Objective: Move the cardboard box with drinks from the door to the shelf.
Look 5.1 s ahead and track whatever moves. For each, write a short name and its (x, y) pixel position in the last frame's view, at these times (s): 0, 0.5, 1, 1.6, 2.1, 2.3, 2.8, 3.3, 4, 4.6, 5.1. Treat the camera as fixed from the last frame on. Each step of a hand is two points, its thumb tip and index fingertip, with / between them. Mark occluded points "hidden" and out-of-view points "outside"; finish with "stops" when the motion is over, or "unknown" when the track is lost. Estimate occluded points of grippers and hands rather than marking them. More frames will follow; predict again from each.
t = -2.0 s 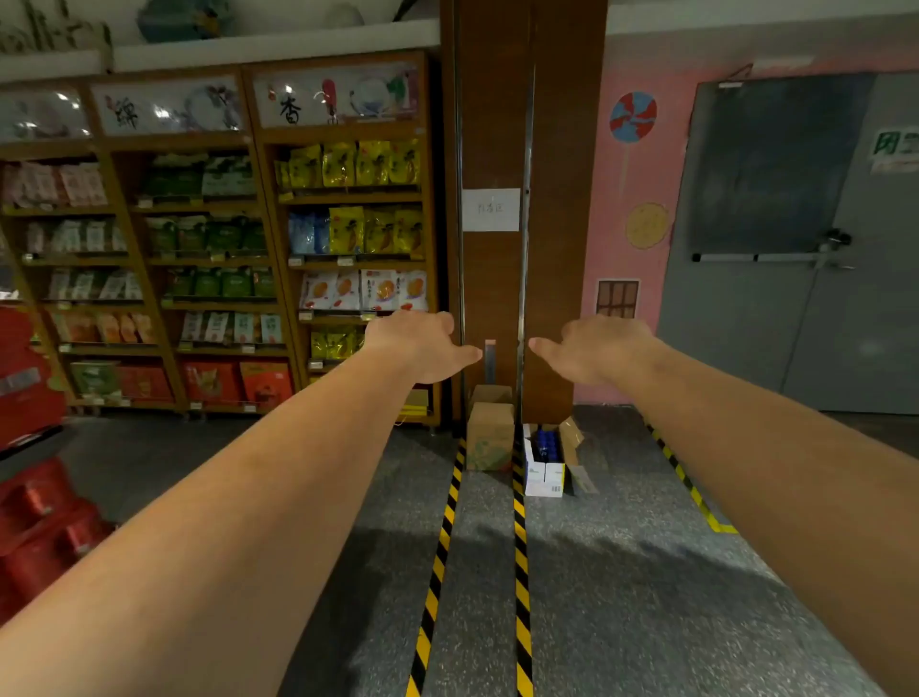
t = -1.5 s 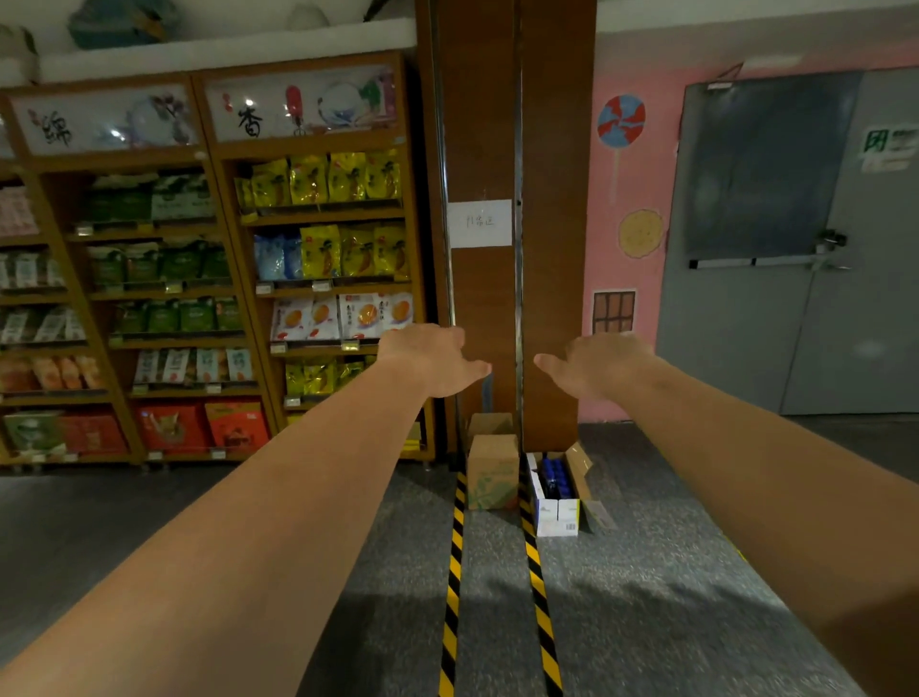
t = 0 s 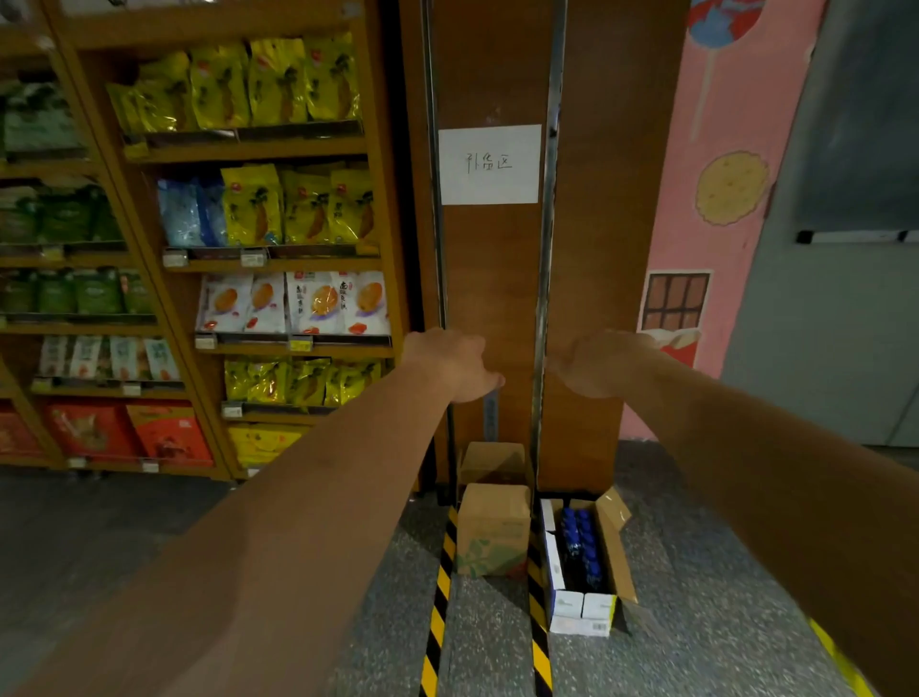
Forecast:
brown cardboard box of coffee drinks: (494, 514) (494, 514) (494, 514) (494, 514) (494, 514) (494, 514) (501, 509) (505, 526) (506, 531) (423, 563) (294, 570)
left hand: (507, 375)/(474, 351) (471, 344)/(453, 332) (504, 321)/(488, 312) (511, 326)/(497, 322) (490, 350)/(480, 352) (482, 376)/(471, 377) (474, 451)/(461, 449) (473, 474)/(461, 478) (449, 485)/(444, 495) (363, 536)/(362, 542) (222, 562)/(223, 571)
right hand: (543, 350)/(573, 361) (501, 332)/(530, 339) (527, 313)/(545, 319) (526, 322)/(543, 333) (507, 352)/(521, 361) (505, 378)/(519, 389) (518, 446)/(527, 450) (526, 472)/(539, 477) (527, 480)/(536, 485) (442, 481)/(448, 478) (309, 470)/(315, 473)

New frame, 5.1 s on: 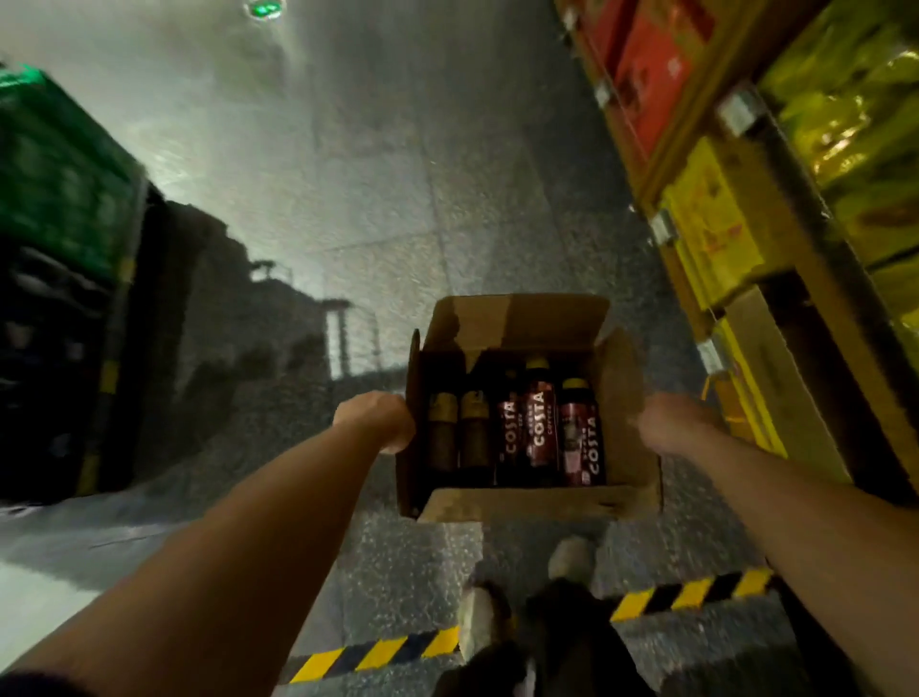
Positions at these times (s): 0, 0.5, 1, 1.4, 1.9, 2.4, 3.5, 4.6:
brown cardboard box of coffee drinks: (524, 417) (426, 256) (358, 130) (295, 31) outside outside outside outside
left hand: (397, 418)/(396, 421) (298, 248)/(298, 257) (239, 108)/(240, 121) (187, 5)/(192, 23) outside outside outside outside
right hand: (647, 414)/(652, 422) (510, 188)/(519, 197) (407, 39)/(420, 51) outside outside outside outside outside

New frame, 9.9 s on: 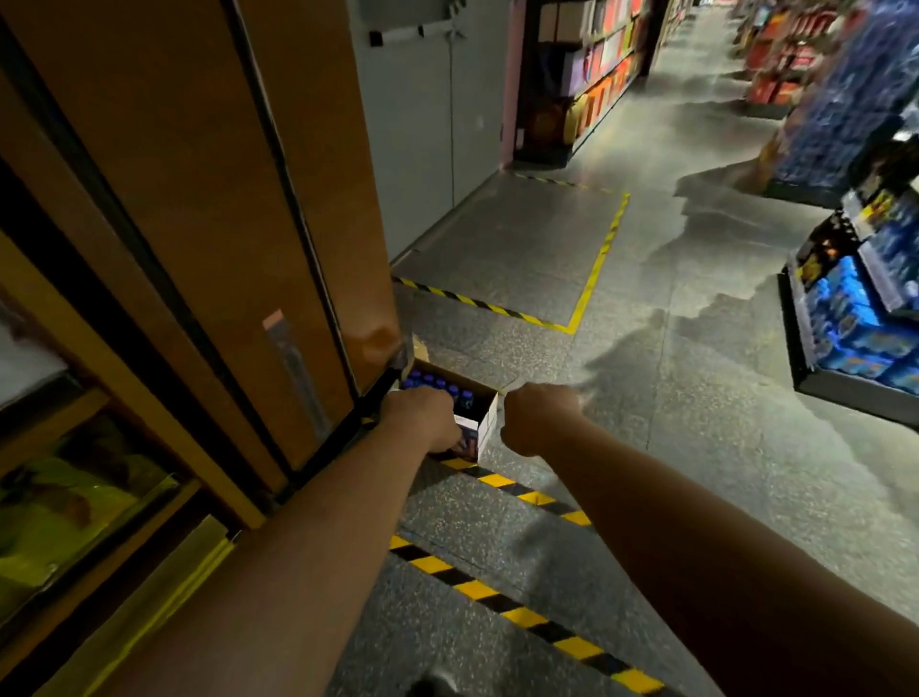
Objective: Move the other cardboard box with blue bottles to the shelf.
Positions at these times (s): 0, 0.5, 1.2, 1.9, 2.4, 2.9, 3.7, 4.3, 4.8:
white cardboard box of blue bottles: (457, 407) (457, 407) (457, 407) (442, 403) (443, 425) (444, 427) (457, 425) (412, 477) (364, 672)
left hand: (455, 424)/(440, 421) (455, 293)/(445, 295) (440, 286)/(432, 295) (445, 390)/(428, 400) (435, 420)/(430, 425) (437, 420)/(438, 430) (443, 424)/(444, 430) (443, 492)/(442, 506) outside
right hand: (503, 424)/(514, 408) (495, 286)/(499, 288) (464, 276)/(464, 278) (459, 358)/(462, 356) (465, 381)/(470, 377) (463, 383)/(470, 381) (453, 372)/(457, 372) (399, 411)/(398, 411) (308, 582)/(302, 585)

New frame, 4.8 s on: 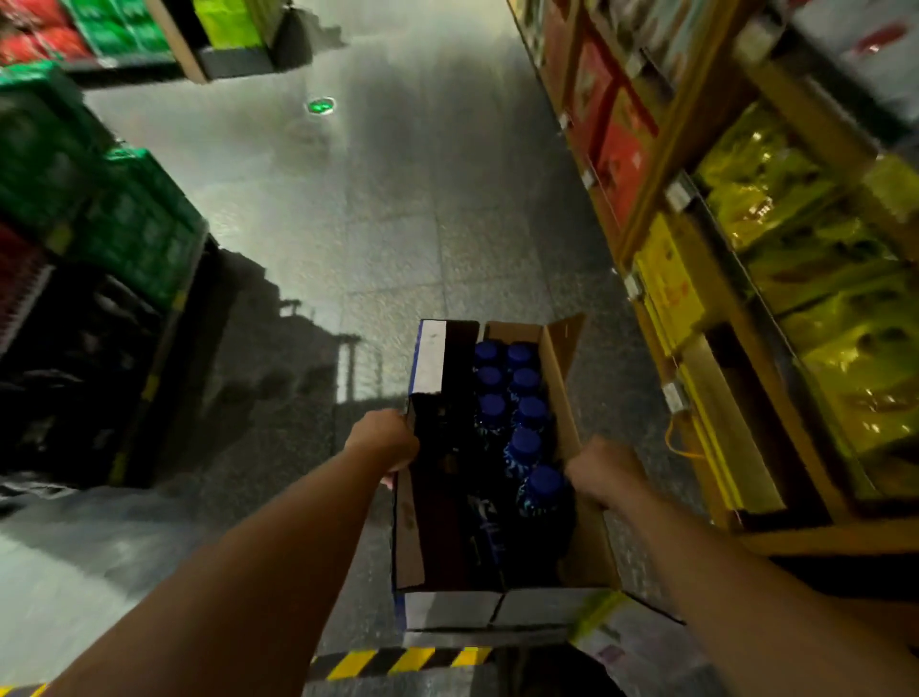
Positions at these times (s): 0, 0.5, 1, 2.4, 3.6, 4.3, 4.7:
white cardboard box of blue bottles: (497, 474) (414, 235) (345, 81) outside outside outside outside
left hand: (404, 445)/(402, 452) (340, 246)/(340, 252) (289, 93)/(284, 84) outside outside outside outside
right hand: (578, 470)/(585, 469) (465, 208)/(474, 217) (392, 76)/(396, 89) outside outside outside outside

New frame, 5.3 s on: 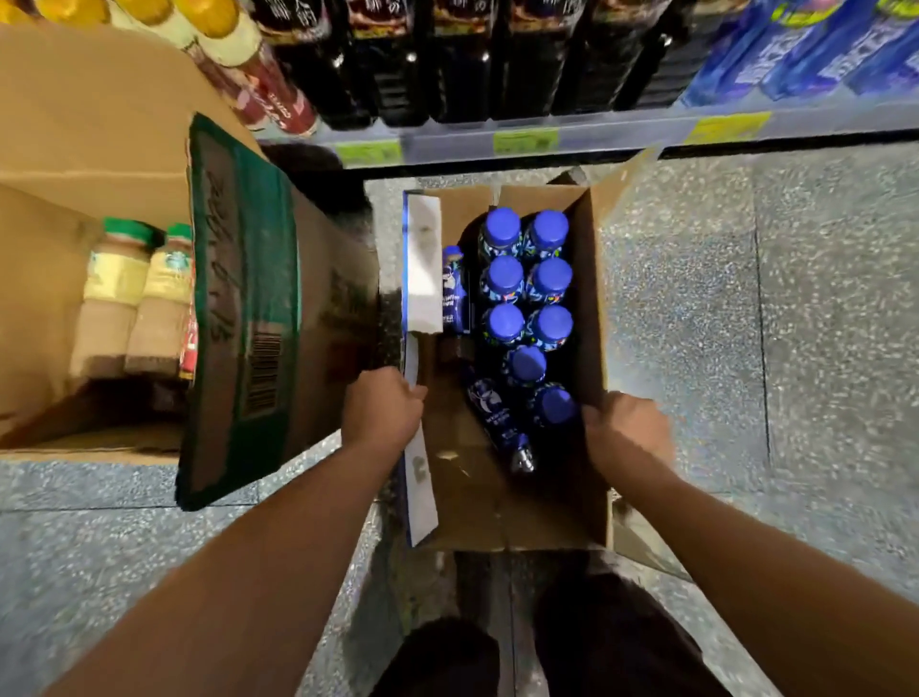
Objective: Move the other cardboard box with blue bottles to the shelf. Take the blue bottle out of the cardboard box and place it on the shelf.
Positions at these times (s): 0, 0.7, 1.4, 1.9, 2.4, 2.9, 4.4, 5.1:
white cardboard box of blue bottles: (505, 366) (504, 387) (504, 387) (504, 387) (504, 387) (504, 387) hidden hidden
blue bottle of dark coffee: (524, 368) (519, 375) (506, 383) (594, 143) hidden hidden hidden hidden
blue bottle of milky coffee: (551, 408) (541, 408) (558, 403) outside hidden hidden hidden hidden
left hand: (421, 385)/(407, 403) (512, 397)/(512, 356) (511, 396)/(512, 347) (652, 40)/outside unknown
right hand: (594, 401)/(606, 413) (551, 459)/(544, 428) (566, 428)/(581, 398) unknown

